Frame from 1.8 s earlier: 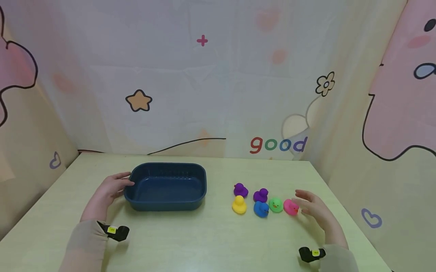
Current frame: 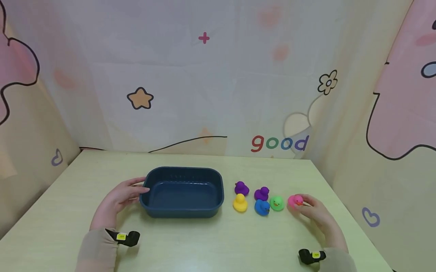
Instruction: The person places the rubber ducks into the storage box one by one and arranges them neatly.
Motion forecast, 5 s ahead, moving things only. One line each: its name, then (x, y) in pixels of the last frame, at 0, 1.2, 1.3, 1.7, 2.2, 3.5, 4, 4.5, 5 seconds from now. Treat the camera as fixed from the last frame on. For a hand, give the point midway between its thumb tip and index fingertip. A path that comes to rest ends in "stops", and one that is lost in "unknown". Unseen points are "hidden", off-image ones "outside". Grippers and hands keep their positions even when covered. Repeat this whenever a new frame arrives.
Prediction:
pink rubber duck: (295, 202) (232, 160) (221, 159) (184, 164) (167, 177) (159, 186) stops
right hand: (291, 196) (233, 158) (222, 157) (187, 161) (170, 174) (164, 183) (164, 185) (173, 171) (192, 158)

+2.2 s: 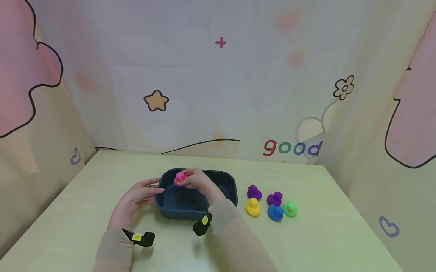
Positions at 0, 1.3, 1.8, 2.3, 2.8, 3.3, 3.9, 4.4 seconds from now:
pink rubber duck: (181, 178) (172, 187) stops
right hand: (183, 175) (177, 185) (177, 186) (187, 173) (206, 160) (262, 160) (287, 179) (288, 192)

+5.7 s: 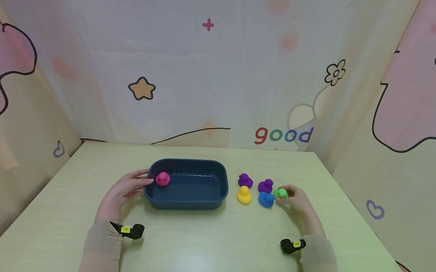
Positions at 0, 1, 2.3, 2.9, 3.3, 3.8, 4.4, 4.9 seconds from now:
green rubber duck: (281, 195) (287, 187) (227, 151) (187, 169) (180, 173) (177, 177) (178, 179) (179, 180)
right hand: (276, 190) (282, 182) (227, 150) (189, 167) (183, 171) (180, 174) (183, 176) (187, 174)

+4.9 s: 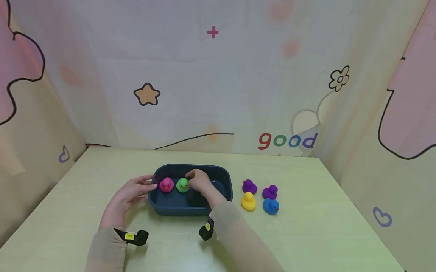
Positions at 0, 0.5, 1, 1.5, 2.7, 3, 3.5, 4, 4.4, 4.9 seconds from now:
blue rubber duck: (271, 206) (271, 206) (271, 206) (271, 206) (270, 207) (274, 202) (282, 192) (283, 191) (278, 188) (255, 176)
right hand: (191, 179) (214, 168) (258, 171) (271, 187) (269, 202) (272, 198) (279, 187) (279, 186) (275, 183) (254, 172)

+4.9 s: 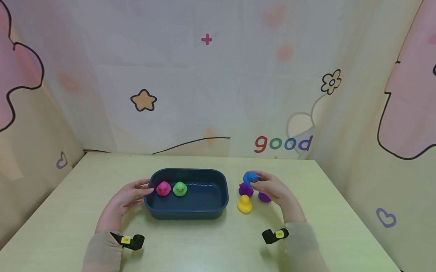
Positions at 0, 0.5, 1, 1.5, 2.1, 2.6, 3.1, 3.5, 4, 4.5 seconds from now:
blue rubber duck: (251, 178) (213, 172) (197, 182) (195, 187) (196, 189) stops
right hand: (250, 174) (216, 168) (200, 179) (196, 183) (198, 186) (202, 187) (206, 180) (229, 172) (262, 172) (264, 180)

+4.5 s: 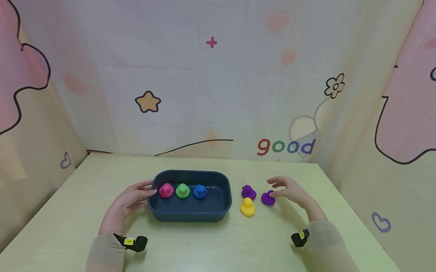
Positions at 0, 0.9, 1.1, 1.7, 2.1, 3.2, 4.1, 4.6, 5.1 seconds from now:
purple rubber duck: (268, 198) (269, 197) (269, 198) (269, 190) (274, 184) (270, 195) stops
right hand: (267, 183) (268, 190) (268, 191) (270, 184) (275, 181) (271, 192) (271, 184) (269, 188) (267, 191)

